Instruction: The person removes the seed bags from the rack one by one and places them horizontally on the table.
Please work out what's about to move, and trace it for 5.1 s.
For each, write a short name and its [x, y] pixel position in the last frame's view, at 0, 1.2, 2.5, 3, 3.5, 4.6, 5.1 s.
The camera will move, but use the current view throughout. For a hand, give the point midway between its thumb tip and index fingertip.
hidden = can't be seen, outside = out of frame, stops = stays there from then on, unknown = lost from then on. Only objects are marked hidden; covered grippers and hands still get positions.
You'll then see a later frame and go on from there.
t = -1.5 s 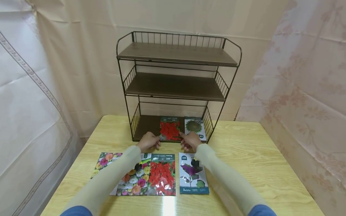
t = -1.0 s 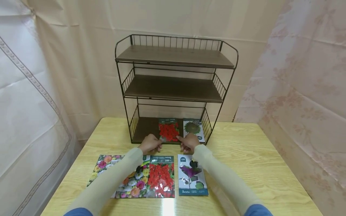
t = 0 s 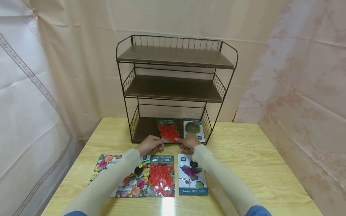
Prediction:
red flower seed packet: [169, 131] [168, 131] [172, 135] [176, 138] [179, 141] [184, 147] [188, 150]
left hand: [165, 144] [163, 144] [168, 151] [173, 155] [177, 161] [182, 167] [186, 172]
right hand: [178, 143] [178, 141] [185, 148] [189, 151] [194, 155] [199, 161] [203, 164]

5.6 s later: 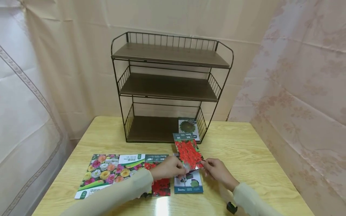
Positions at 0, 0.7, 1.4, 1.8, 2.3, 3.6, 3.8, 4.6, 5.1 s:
red flower seed packet: [188, 151] [193, 155] [197, 157] [199, 158] [202, 159] [209, 161] [210, 161] [212, 163] [213, 165]
left hand: [186, 174] [191, 179] [194, 181] [195, 182] [199, 182] [204, 183] [204, 183] [206, 185] [206, 186]
right hand: [203, 166] [208, 170] [211, 173] [213, 174] [217, 176] [224, 178] [224, 179] [227, 180] [228, 181]

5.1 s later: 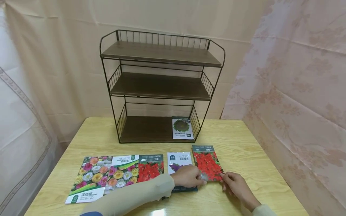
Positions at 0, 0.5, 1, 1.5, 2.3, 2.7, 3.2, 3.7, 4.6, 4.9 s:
left hand: [201, 184] [200, 183] [201, 184] [200, 183] [196, 164] [183, 146] [170, 140] [172, 141] stops
right hand: [222, 178] [222, 178] [223, 181] [227, 184] [214, 160] [202, 146] [195, 140] [192, 141] stops

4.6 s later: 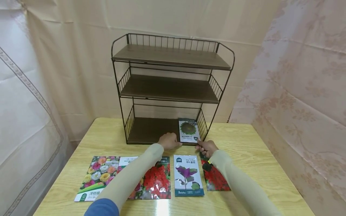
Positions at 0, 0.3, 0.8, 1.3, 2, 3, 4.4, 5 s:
white sunflower seed packet: [189, 130] [189, 132] [189, 133] [188, 134] [188, 134] [189, 139] [196, 151] [200, 155]
left hand: [178, 145] [178, 145] [181, 146] [181, 146] [182, 147] [184, 156] [194, 171] [199, 177]
right hand: [197, 143] [198, 142] [197, 146] [197, 147] [198, 146] [202, 152] [212, 163] [216, 166]

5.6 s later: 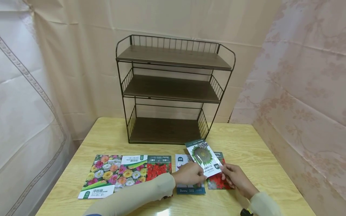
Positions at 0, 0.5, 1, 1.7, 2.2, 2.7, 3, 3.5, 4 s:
white sunflower seed packet: [204, 158] [207, 161] [212, 161] [222, 159] [227, 159] [232, 159] [235, 161] [237, 163] [240, 166]
left hand: [204, 181] [207, 185] [211, 185] [219, 182] [222, 182] [227, 181] [230, 182] [231, 183] [234, 185]
right hand: [221, 170] [224, 174] [229, 175] [237, 173] [242, 174] [247, 174] [250, 176] [253, 178] [256, 182]

